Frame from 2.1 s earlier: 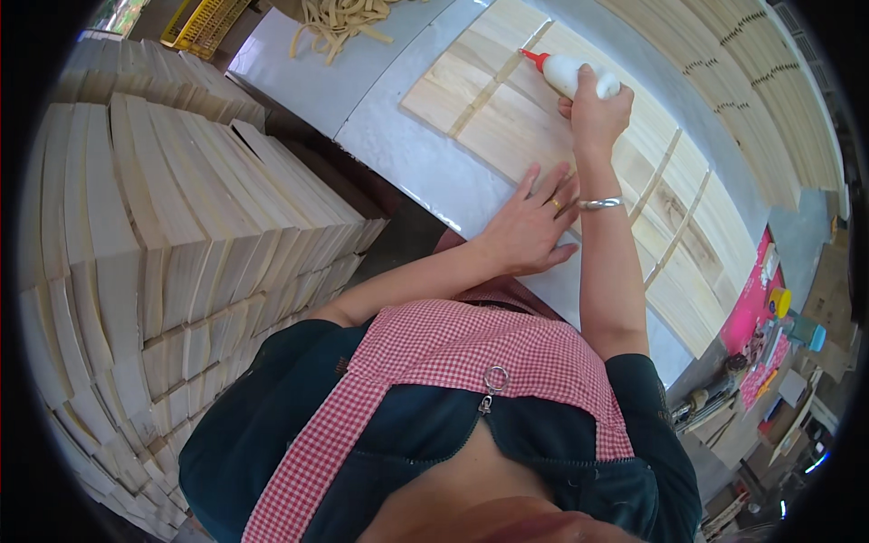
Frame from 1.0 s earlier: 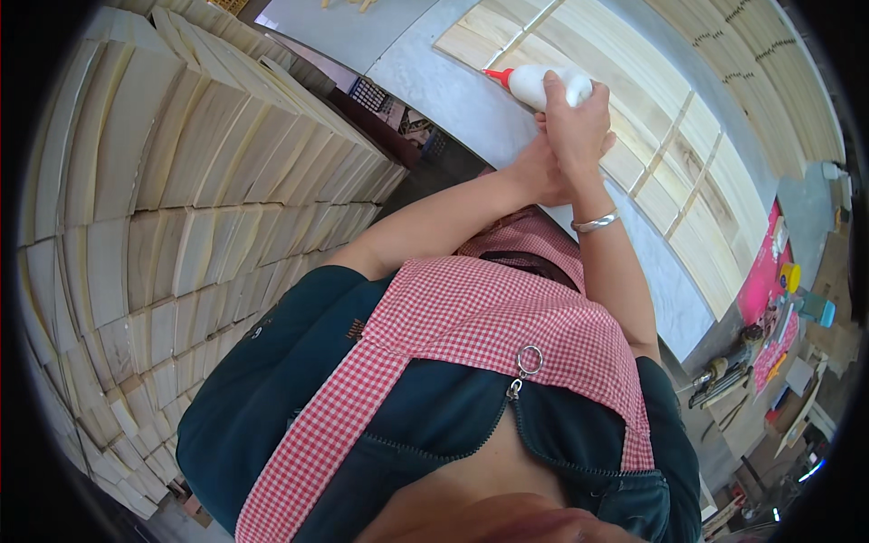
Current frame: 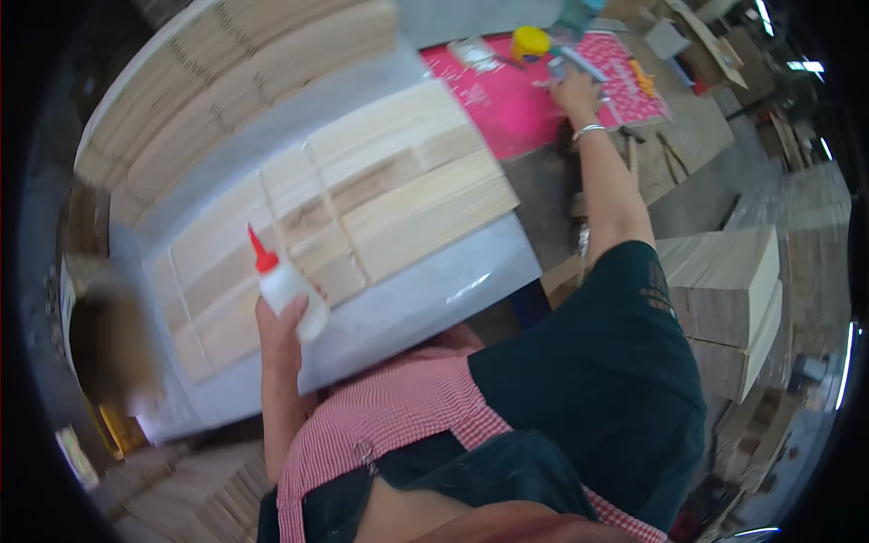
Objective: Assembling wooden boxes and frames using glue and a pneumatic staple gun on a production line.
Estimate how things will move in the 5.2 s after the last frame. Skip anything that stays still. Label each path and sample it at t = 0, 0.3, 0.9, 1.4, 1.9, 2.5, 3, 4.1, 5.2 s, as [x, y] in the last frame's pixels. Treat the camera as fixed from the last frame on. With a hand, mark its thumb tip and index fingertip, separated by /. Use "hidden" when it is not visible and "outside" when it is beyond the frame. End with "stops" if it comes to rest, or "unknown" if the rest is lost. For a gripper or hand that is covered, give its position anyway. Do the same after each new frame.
white glue bottle with red nozzle: [288, 292] [319, 250] [366, 240] [335, 259] [333, 265] [390, 154] [504, 74] [492, 85] [492, 85]
pinkish wiping rag: [562, 90] [524, 67] [381, 175] [376, 195] [483, 85] [542, 98] stops
grooved wooden box frame strip: [364, 271] [364, 271] [364, 271] [364, 271] [364, 271] [364, 271] [364, 271] [301, 250] [318, 269]
left hand: [298, 300]/[293, 273] [336, 267]/[327, 243] [373, 262]/[361, 231] [352, 288]/[335, 246] [356, 281]/[338, 254] [384, 152]/[387, 142] [306, 297]/[274, 257] [229, 334]/[205, 306] [257, 338]/[246, 308]
right hand: [550, 78]/[563, 70] [513, 79]/[515, 63] [386, 165]/[393, 154] [383, 171]/[384, 156] [484, 72]/[500, 68] [405, 172]/[407, 129] [489, 86]/[517, 70] [442, 200]/[428, 182] [335, 327]/[331, 318]

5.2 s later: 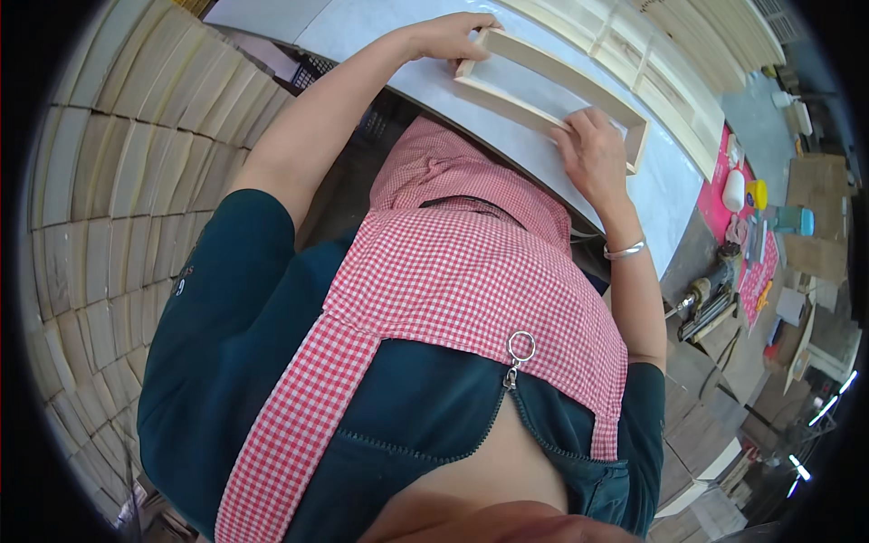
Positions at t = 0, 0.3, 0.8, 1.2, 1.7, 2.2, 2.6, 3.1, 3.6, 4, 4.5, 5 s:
grooved wooden box frame strip: [550, 99] [548, 100] [544, 91] [544, 73] [491, 86] [525, 77] [541, 87] [563, 98] [545, 102] [548, 101] [557, 117] [554, 97]
tan rubber band: hidden hidden hidden hidden hidden outside [488, 37] [483, 48] [556, 138] [540, 128] [540, 143] [546, 124]
left hand: [479, 57]/[499, 39] [488, 61]/[504, 43] [465, 97]/[489, 26] [474, 103]/[491, 46] [470, 113]/[492, 61] [459, 102]/[480, 43] [466, 100]/[481, 34] [465, 98]/[485, 34] [448, 99]/[475, 35] [448, 98]/[474, 35] [485, 33]/[464, 76] [459, 89]/[465, 37]
right hand: [560, 131]/[569, 124] [558, 131]/[568, 127] [548, 125]/[541, 99] [477, 91]/[460, 66] outside outside [493, 26]/[502, 31] [484, 71]/[495, 74] [634, 185]/[636, 174] [635, 166]/[638, 131] [660, 145]/[659, 136] [627, 179]/[657, 139]

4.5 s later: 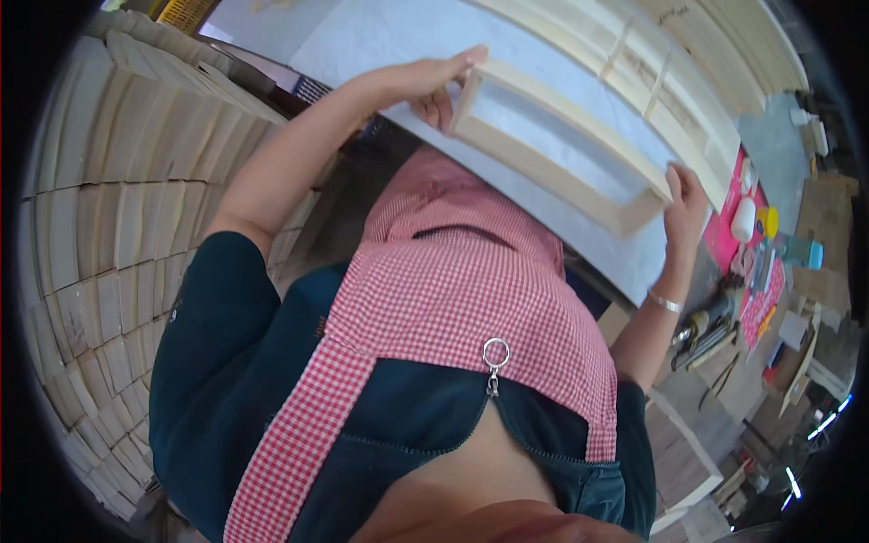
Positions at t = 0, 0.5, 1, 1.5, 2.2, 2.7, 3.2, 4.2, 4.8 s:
white glue bottle with red nozzle: [744, 219] [744, 219] [744, 219] [746, 225] [626, 150] [555, 123] [561, 105] [594, 100] [665, 180]
grooved wooden box frame strip: [562, 147] [561, 125] [555, 133] [557, 125] stops
tan rubber band: [543, 174] [550, 154] [539, 161] [545, 148] stops
left hand: [487, 56]/[467, 98] [460, 115]/[468, 55] [447, 112]/[479, 44] [390, 93]/[396, 77] [411, 85]/[414, 66] [421, 57]/[425, 43] [417, 61]/[419, 46] [416, 63]/[417, 48] [411, 62]/[413, 47]
right hand: [670, 178]/[670, 167] [632, 213]/[668, 170] [617, 215]/[650, 160] [737, 219]/[743, 242] [640, 157]/[664, 145] [555, 131]/[596, 101] [559, 111]/[599, 85] [587, 105]/[629, 87] [657, 182]/[697, 179]

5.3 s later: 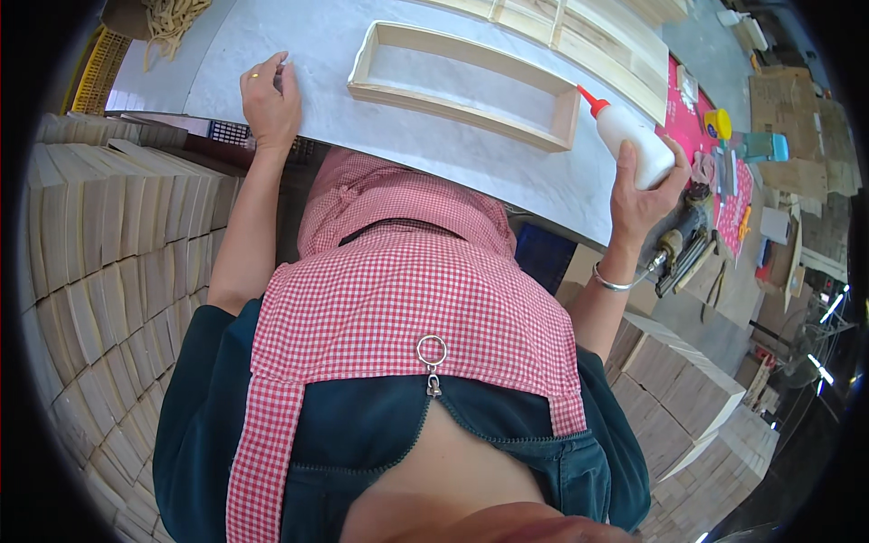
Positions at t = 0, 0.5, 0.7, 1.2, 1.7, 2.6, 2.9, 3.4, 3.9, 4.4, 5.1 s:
white glue bottle with red nozzle: [631, 143] [631, 175] [623, 201] [460, 117] [472, 117] [603, 198] [621, 211] [678, 168] [686, 119] [692, 131] [692, 131]
flat rectangular wooden panel: hidden hidden hidden hidden hidden hidden hidden hidden hidden [728, 413] [785, 382]
left hand: [289, 69]/[286, 56] [290, 68]/[287, 54] [288, 67]/[286, 53] [290, 70]/[297, 56] [288, 71]/[299, 56] [285, 73]/[295, 59] [282, 73]/[293, 59] [271, 85]/[278, 73] [254, 86]/[262, 81] [280, 63]/[290, 51] [278, 62]/[280, 41]
right hand: [623, 142]/[664, 138] [622, 175]/[665, 169] [618, 204]/[659, 196] [450, 131]/[499, 88] [458, 129]/[505, 88] [593, 200]/[634, 188] [615, 212]/[655, 205] [668, 175]/[687, 192] [677, 116]/[692, 137] [764, 392]/[755, 412] [765, 376]/[760, 398]

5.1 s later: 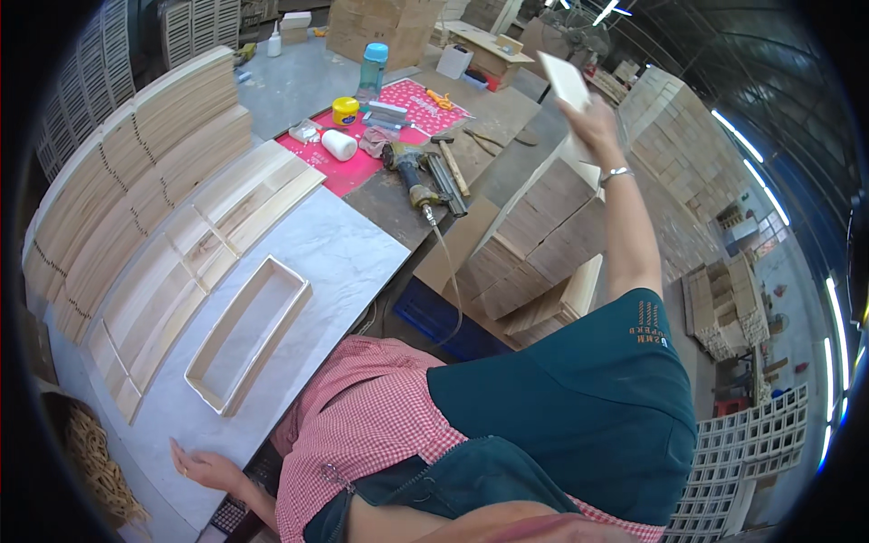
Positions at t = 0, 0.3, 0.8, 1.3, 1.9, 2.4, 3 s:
flat rectangular wooden panel: [566, 81] [279, 188] [226, 346] [233, 350] [232, 354] [245, 331] [246, 333]
left hand: [190, 452]/[173, 442] [216, 427]/[200, 424] [233, 412]/[219, 410] [232, 409]/[220, 409] [230, 412]/[220, 413] [226, 420]/[217, 419] [225, 423]/[219, 422]
right hand: [555, 106]/[579, 108] [335, 203]/[304, 148] [263, 325]/[209, 309] [264, 329]/[217, 320] [269, 332]/[220, 311] [319, 274]/[316, 272] [313, 278]/[317, 279]

